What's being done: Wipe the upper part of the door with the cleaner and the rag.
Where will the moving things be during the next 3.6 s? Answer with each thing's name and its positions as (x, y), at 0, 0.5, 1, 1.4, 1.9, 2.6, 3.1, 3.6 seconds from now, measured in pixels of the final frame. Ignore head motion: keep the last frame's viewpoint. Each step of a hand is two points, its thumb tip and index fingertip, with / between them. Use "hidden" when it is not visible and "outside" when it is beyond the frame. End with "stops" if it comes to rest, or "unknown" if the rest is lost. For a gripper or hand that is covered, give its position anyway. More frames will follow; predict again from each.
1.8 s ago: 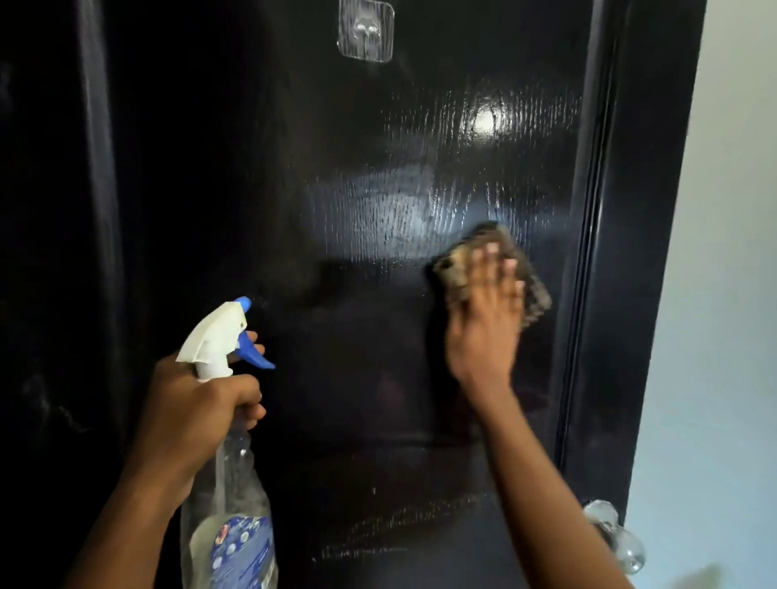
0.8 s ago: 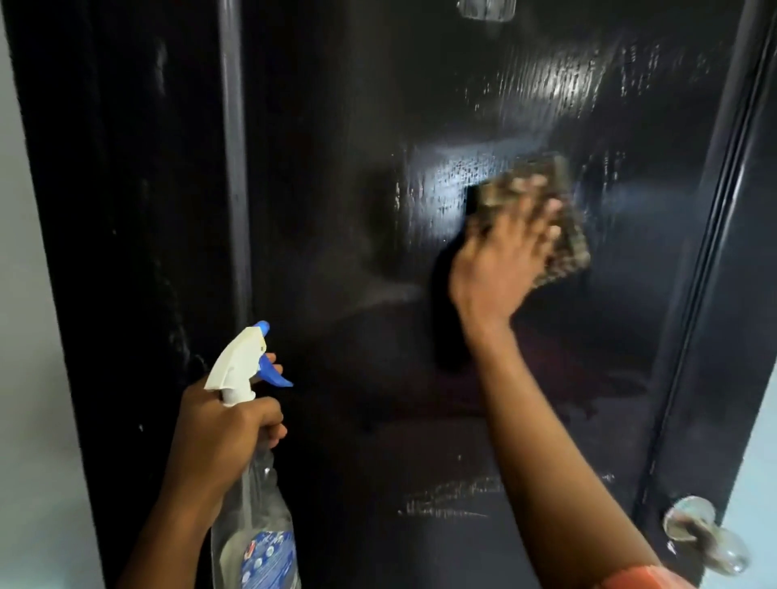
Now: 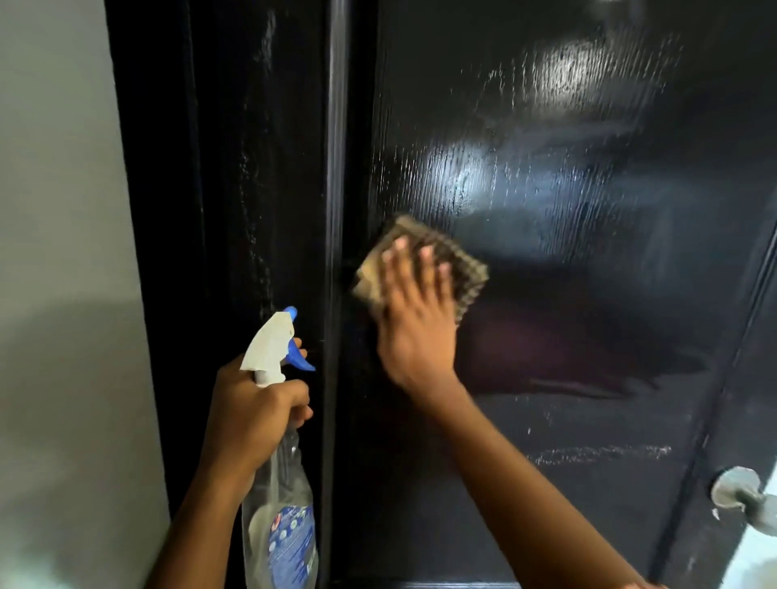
clear spray bottle with white and blue trigger: (279, 468) (269, 482) (267, 512) (252, 543) (263, 578) outside (353, 568) (423, 543)
brown checkered rag: (420, 272) (407, 220) (388, 326) (381, 442) (390, 329) (581, 422) (583, 406) (482, 414)
left hand: (300, 394)/(304, 349) (291, 405)/(298, 349) (301, 435)/(308, 382) (289, 458)/(301, 405) (295, 493)/(302, 440) (309, 506)/(318, 455) (377, 499)/(375, 466) (438, 487)/(431, 469)
right hand: (384, 304)/(395, 251) (373, 257)/(377, 205) (364, 361)/(353, 310) (371, 478)/(348, 429) (359, 359)/(365, 315) (543, 400)/(578, 413) (552, 404)/(594, 390) (450, 437)/(482, 388)

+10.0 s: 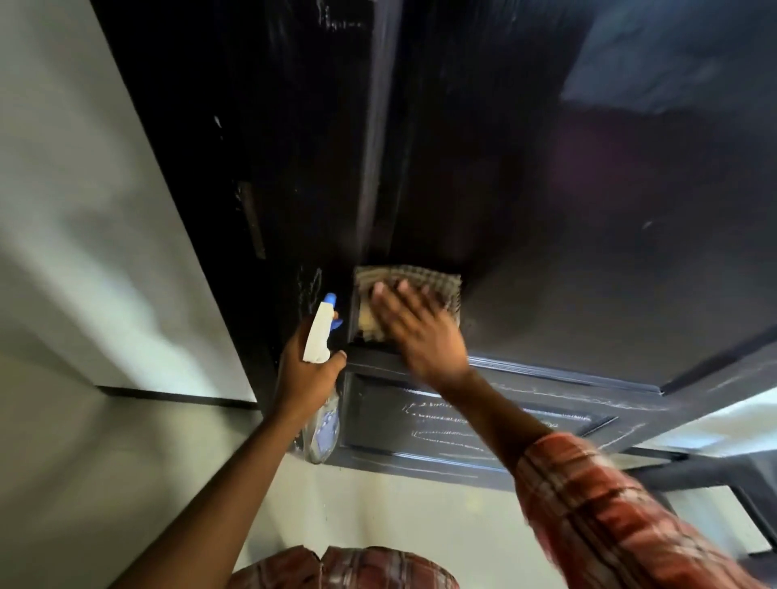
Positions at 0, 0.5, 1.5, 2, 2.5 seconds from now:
clear spray bottle with white and blue trigger: (321, 395) (367, 402) (444, 417) (510, 405) (577, 389)
brown checkered rag: (407, 304) (527, 256) (571, 208) (639, 243) (714, 245)
left hand: (344, 353)/(334, 311) (383, 352)/(366, 320) (462, 356)/(447, 313) (536, 342)/(537, 295) (596, 323)/(626, 285)
right hand: (403, 330)/(381, 293) (498, 294)/(503, 241) (577, 245)/(543, 194) (643, 277)/(613, 232) (699, 287)/(687, 228)

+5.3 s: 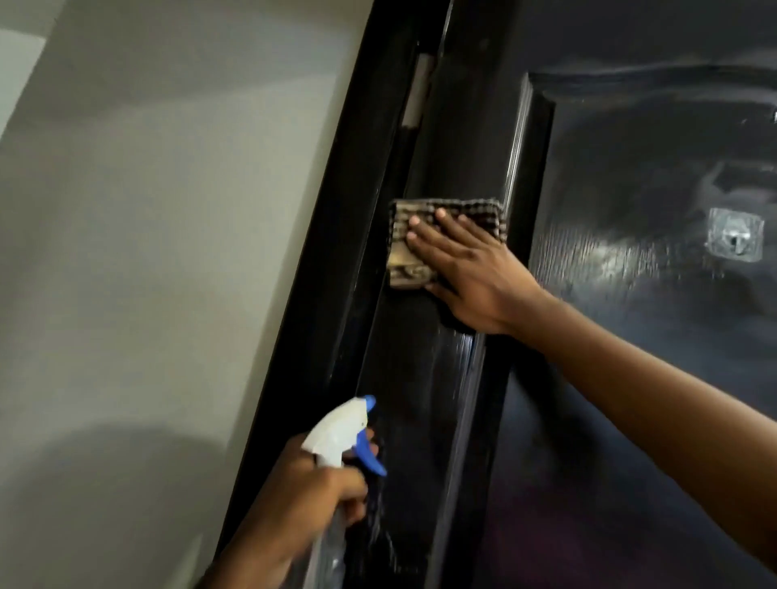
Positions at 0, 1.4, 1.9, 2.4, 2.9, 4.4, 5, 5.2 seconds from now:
clear spray bottle with white and blue trigger: (330, 528) (293, 431) outside outside outside outside outside outside
brown checkered rag: (444, 242) (452, 259) (437, 328) (389, 534) outside outside outside outside
left hand: (365, 494)/(365, 421) (357, 313)/(374, 292) (302, 529)/(318, 489) outside outside outside outside outside
right hand: (428, 283)/(413, 235) (426, 301)/(422, 250) (404, 363)/(406, 311) outside/(358, 516) outside outside outside outside

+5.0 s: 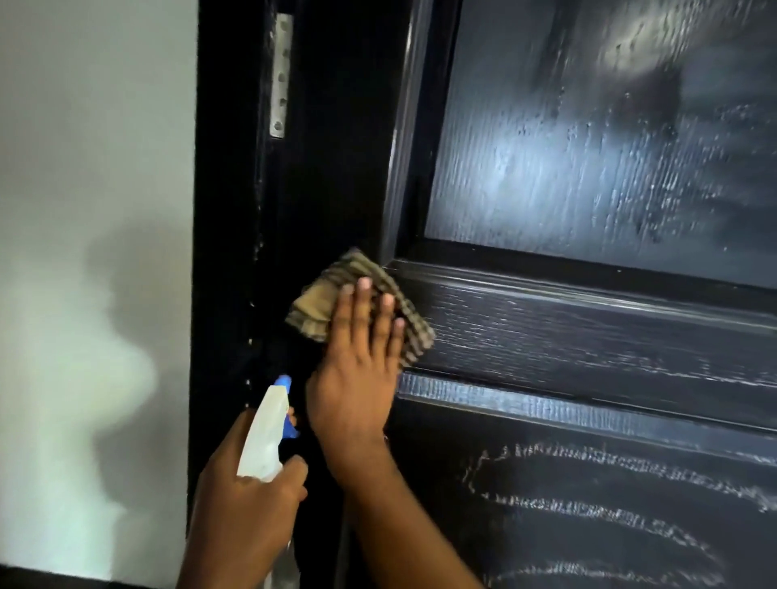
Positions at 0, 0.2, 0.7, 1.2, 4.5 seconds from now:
clear spray bottle with white and blue trigger: (273, 528) (297, 487) (358, 572) (402, 535) outside
brown checkered rag: (361, 311) (581, 348) (434, 314) (532, 319) outside
left hand: (300, 465)/(306, 387) (328, 478)/(348, 431) (375, 454)/(401, 417) (429, 406)/(439, 367) outside
right hand: (328, 356)/(350, 287) (520, 354)/(581, 323) (399, 362)/(430, 293) (489, 352)/(536, 294) outside

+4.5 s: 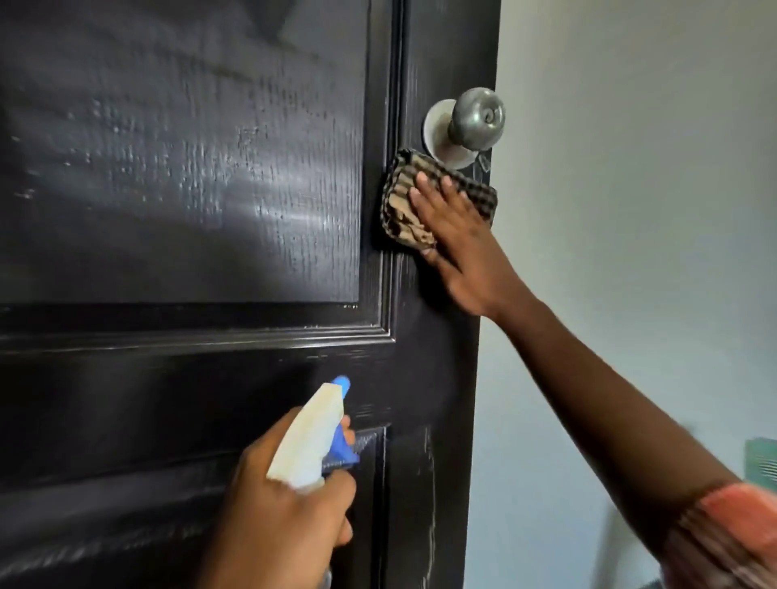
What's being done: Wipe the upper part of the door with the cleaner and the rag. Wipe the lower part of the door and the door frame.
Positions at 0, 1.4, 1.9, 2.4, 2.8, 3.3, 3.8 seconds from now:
clear spray bottle with white and blue trigger: (306, 480) hidden hidden outside outside outside outside
brown checkered rag: (437, 202) hidden (492, 18) (447, 60) outside outside outside

